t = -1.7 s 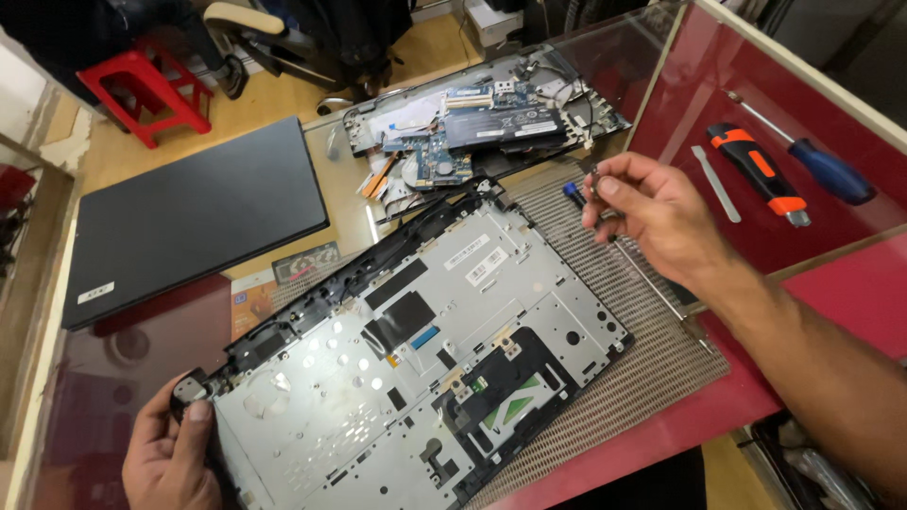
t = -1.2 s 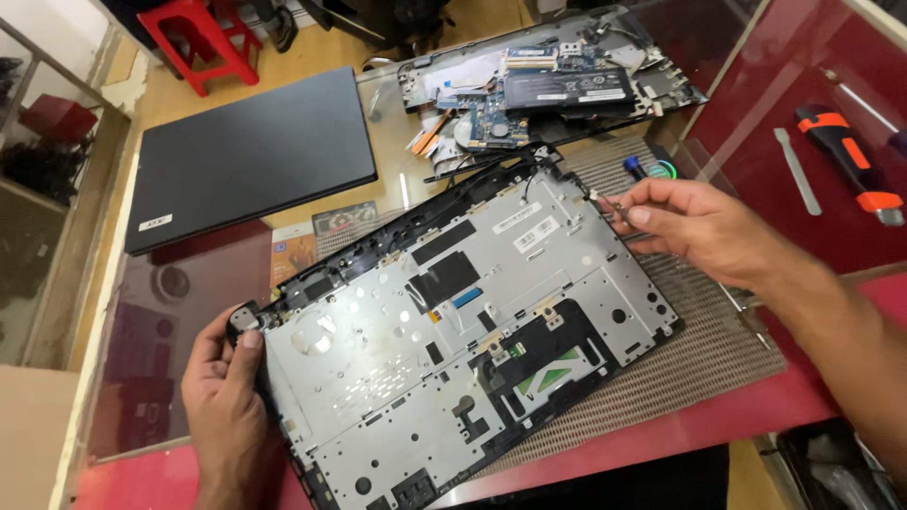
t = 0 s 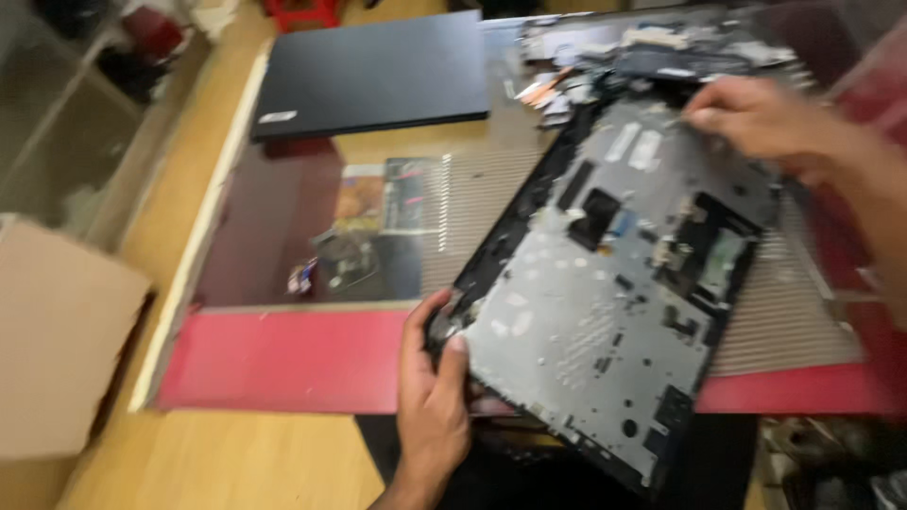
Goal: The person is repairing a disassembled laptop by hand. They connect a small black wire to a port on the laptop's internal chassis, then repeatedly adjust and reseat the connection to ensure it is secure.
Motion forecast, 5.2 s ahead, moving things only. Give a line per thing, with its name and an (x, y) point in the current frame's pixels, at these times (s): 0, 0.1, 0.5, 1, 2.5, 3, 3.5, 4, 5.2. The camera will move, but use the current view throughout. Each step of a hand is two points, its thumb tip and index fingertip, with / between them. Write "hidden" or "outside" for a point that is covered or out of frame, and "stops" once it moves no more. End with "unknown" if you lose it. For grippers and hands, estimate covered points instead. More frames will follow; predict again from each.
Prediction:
laptop chassis with silver metal plate: (616, 276) (605, 292) (566, 310) (553, 313) (543, 298) (552, 303) stops
small black wire with connector board: (677, 116) (684, 144) (654, 191) (487, 300) (360, 299) (359, 299) (359, 301) (350, 304) (362, 313)
left hand: (460, 338)/(448, 296) (451, 338)/(445, 300) (424, 344)/(421, 302) (392, 352)/(414, 307) (363, 305)/(352, 284) (364, 308)/(355, 287) (364, 311)/(355, 288) (352, 306)/(348, 288) (369, 312)/(370, 296)
right hand: (697, 117)/(687, 123) (700, 145)/(691, 146) (669, 191)/(663, 187) (536, 279)/(517, 258) (424, 326)/(412, 311) (432, 328)/(417, 315) (432, 326)/(414, 313) (434, 320)/(428, 314) (439, 305)/(426, 314)

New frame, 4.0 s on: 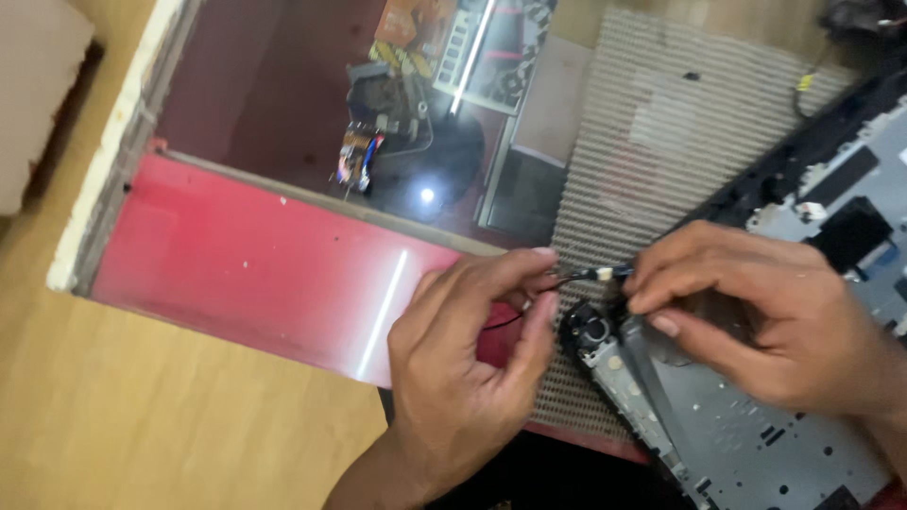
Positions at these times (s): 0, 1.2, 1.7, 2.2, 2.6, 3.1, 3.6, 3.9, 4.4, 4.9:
small black wire with connector board: (546, 290) (555, 303) (614, 282) (642, 250) (679, 249) (735, 187) (720, 233) (700, 225) (695, 235) (669, 277)
left hand: (548, 294)/(546, 257) (562, 299)/(582, 277) (567, 259)/(653, 230) (620, 231)/(713, 222) (679, 244)/(776, 237) (724, 254)/(745, 196) (670, 332)/(662, 301) (626, 310)/(629, 289) (612, 313)/(615, 291) (610, 329)/(609, 312)
right hand: (652, 318)/(635, 301) (673, 297)/(645, 307) (688, 311)/(633, 309) (689, 300)/(624, 309) (689, 291)/(655, 256) (720, 252)/(718, 216) (678, 280)/(652, 264) (729, 235)/(676, 240) (805, 209)/(799, 151) (645, 332)/(645, 301)

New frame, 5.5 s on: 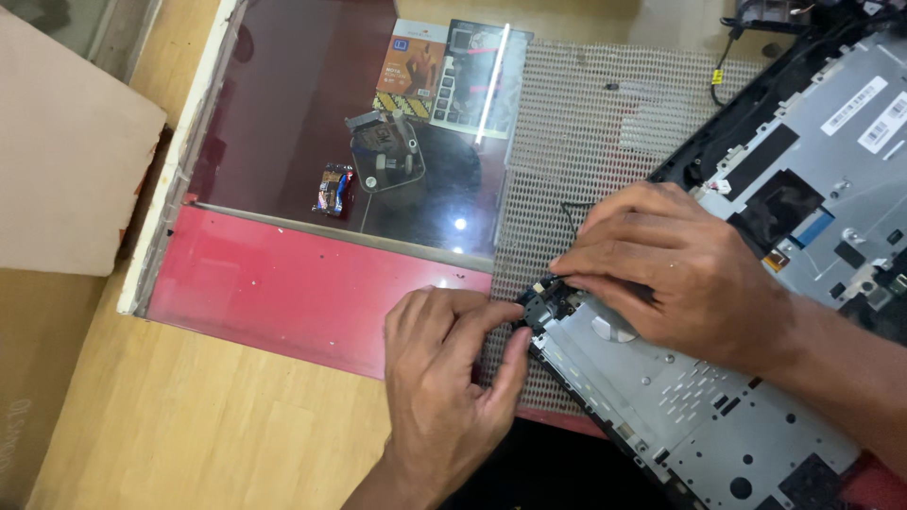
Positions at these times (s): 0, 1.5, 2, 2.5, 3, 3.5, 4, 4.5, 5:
small black wire with connector board: (572, 227) (562, 234) (554, 236) (574, 229) (585, 229) (575, 234) (609, 204) (584, 234) (565, 263)
left hand: (525, 326)/(518, 311) (469, 360)/(514, 310) (470, 357)/(516, 309) (473, 357)/(524, 314) (475, 364)/(528, 311) (477, 365)/(530, 310) (477, 363)/(530, 308) (476, 367)/(529, 310) (473, 369)/(526, 312)
right hand: (565, 285)/(555, 264) (559, 310)/(550, 292) (555, 287)/(542, 261) (578, 253)/(546, 243) (575, 256)/(562, 245) (585, 258)/(569, 226) (609, 213)/(608, 190) (600, 241)/(582, 219) (569, 291)/(539, 278)

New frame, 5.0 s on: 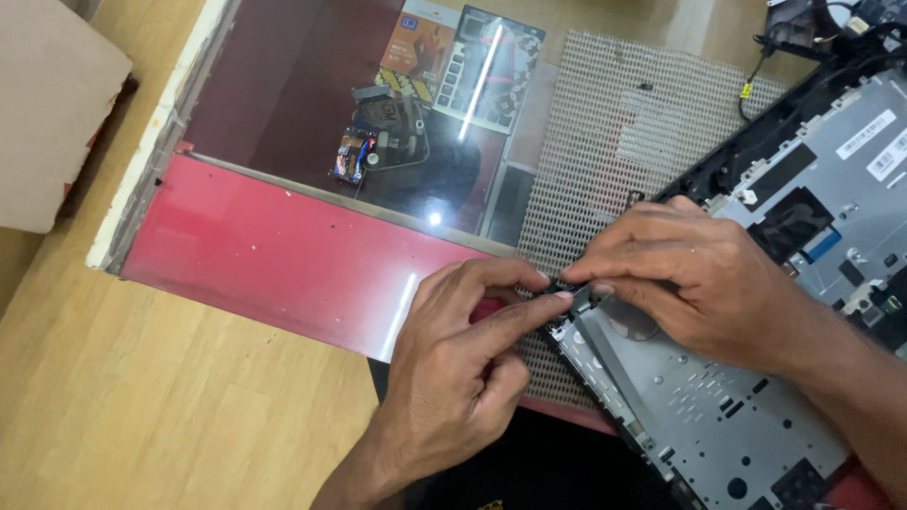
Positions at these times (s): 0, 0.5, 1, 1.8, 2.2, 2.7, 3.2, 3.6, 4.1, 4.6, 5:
small black wire with connector board: (595, 255) (592, 255) (592, 255) (596, 245) (598, 241) (580, 215) (492, 280) (577, 166) (588, 263) (505, 253) (463, 279)
left hand: (498, 355)/(565, 299) (495, 352)/(560, 299) (495, 355)/(560, 299) (496, 354)/(564, 300) (499, 353)/(571, 306) (501, 364)/(581, 312) (508, 351)/(578, 305) (536, 307)/(589, 273) (588, 271)/(590, 240) (576, 283)/(602, 260) (522, 297)/(521, 282)
right hand: (595, 284)/(567, 268) (600, 287)/(564, 272) (592, 298)/(579, 284) (604, 261)/(579, 254) (606, 257)/(578, 255) (589, 273)/(583, 230) (589, 295)/(571, 276) (634, 243)/(623, 225) (619, 276)/(596, 246) (606, 299)/(581, 276) (577, 330)/(555, 273)

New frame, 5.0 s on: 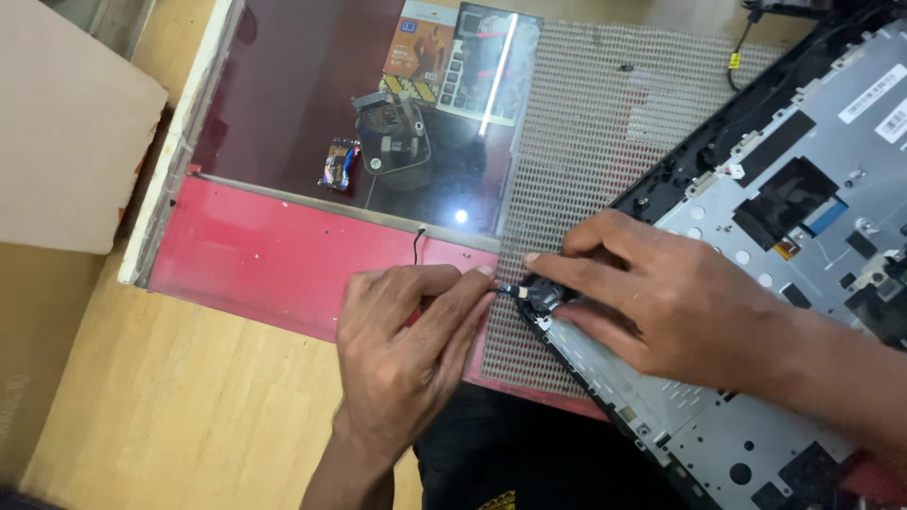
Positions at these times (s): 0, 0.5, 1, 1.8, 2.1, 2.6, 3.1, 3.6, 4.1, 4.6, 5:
small black wire with connector board: (432, 276) (412, 297) (430, 291) (431, 283) (417, 258) (546, 174) (527, 180) (568, 192) (561, 180) (537, 215) (538, 216)
left hand: (491, 290)/(487, 276) (481, 302)/(480, 299) (497, 309)/(503, 302) (491, 298)/(494, 288) (468, 268)/(474, 257) (588, 237)/(576, 245) (526, 275)/(521, 255) (540, 268)/(533, 255) (491, 315)/(519, 279) (484, 328)/(523, 281) (481, 326)/(520, 279)
right hand: (560, 319)/(532, 264) (568, 302)/(542, 267) (598, 270)/(550, 259) (601, 262)/(555, 257) (604, 260)/(556, 261) (591, 270)/(562, 199) (593, 247)/(578, 220) (577, 261)/(575, 229) (582, 239)/(578, 219) (572, 265)/(559, 263) (578, 264)/(559, 262)

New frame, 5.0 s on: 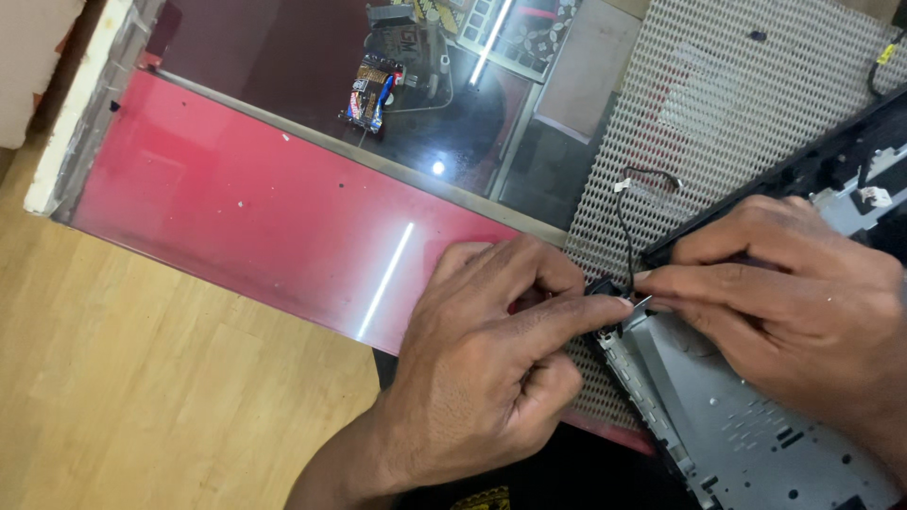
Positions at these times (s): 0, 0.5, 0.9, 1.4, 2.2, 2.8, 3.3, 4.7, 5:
small black wire with connector board: (622, 210) (579, 213) (575, 213) (579, 212) (578, 210) (578, 212) (574, 205) (526, 212) (514, 218)
left hand: (547, 346)/(624, 302) (563, 336)/(625, 298) (567, 334)/(621, 301) (563, 334)/(624, 304) (565, 335)/(630, 304) (570, 330)/(638, 303) (566, 324)/(638, 305) (556, 345)/(644, 317) (550, 347)/(641, 316)
right hand: (662, 277)/(642, 273) (653, 275)/(630, 267) (648, 277)/(617, 265) (646, 268)/(623, 260) (645, 270)/(622, 257) (645, 264)/(621, 260) (648, 253)/(622, 259) (645, 259)/(614, 278) (615, 294)/(595, 271)

